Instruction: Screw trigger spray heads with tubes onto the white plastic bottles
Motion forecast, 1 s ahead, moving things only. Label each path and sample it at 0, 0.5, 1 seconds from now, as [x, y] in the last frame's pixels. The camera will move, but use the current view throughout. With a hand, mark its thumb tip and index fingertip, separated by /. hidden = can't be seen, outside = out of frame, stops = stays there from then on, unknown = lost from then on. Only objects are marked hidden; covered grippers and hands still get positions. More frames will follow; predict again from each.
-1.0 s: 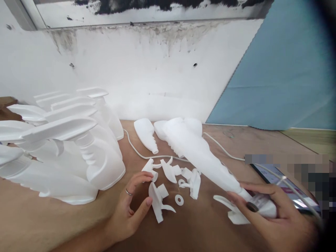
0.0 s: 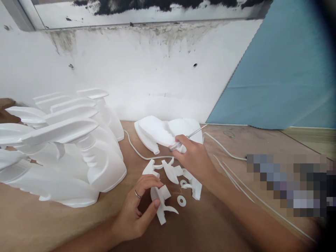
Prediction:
left hand: [157, 201]/[163, 187] [168, 161]/[161, 143] [171, 151]/[168, 135]
right hand: [178, 148]/[174, 143] [178, 145]/[182, 142] [183, 151]/[174, 150]

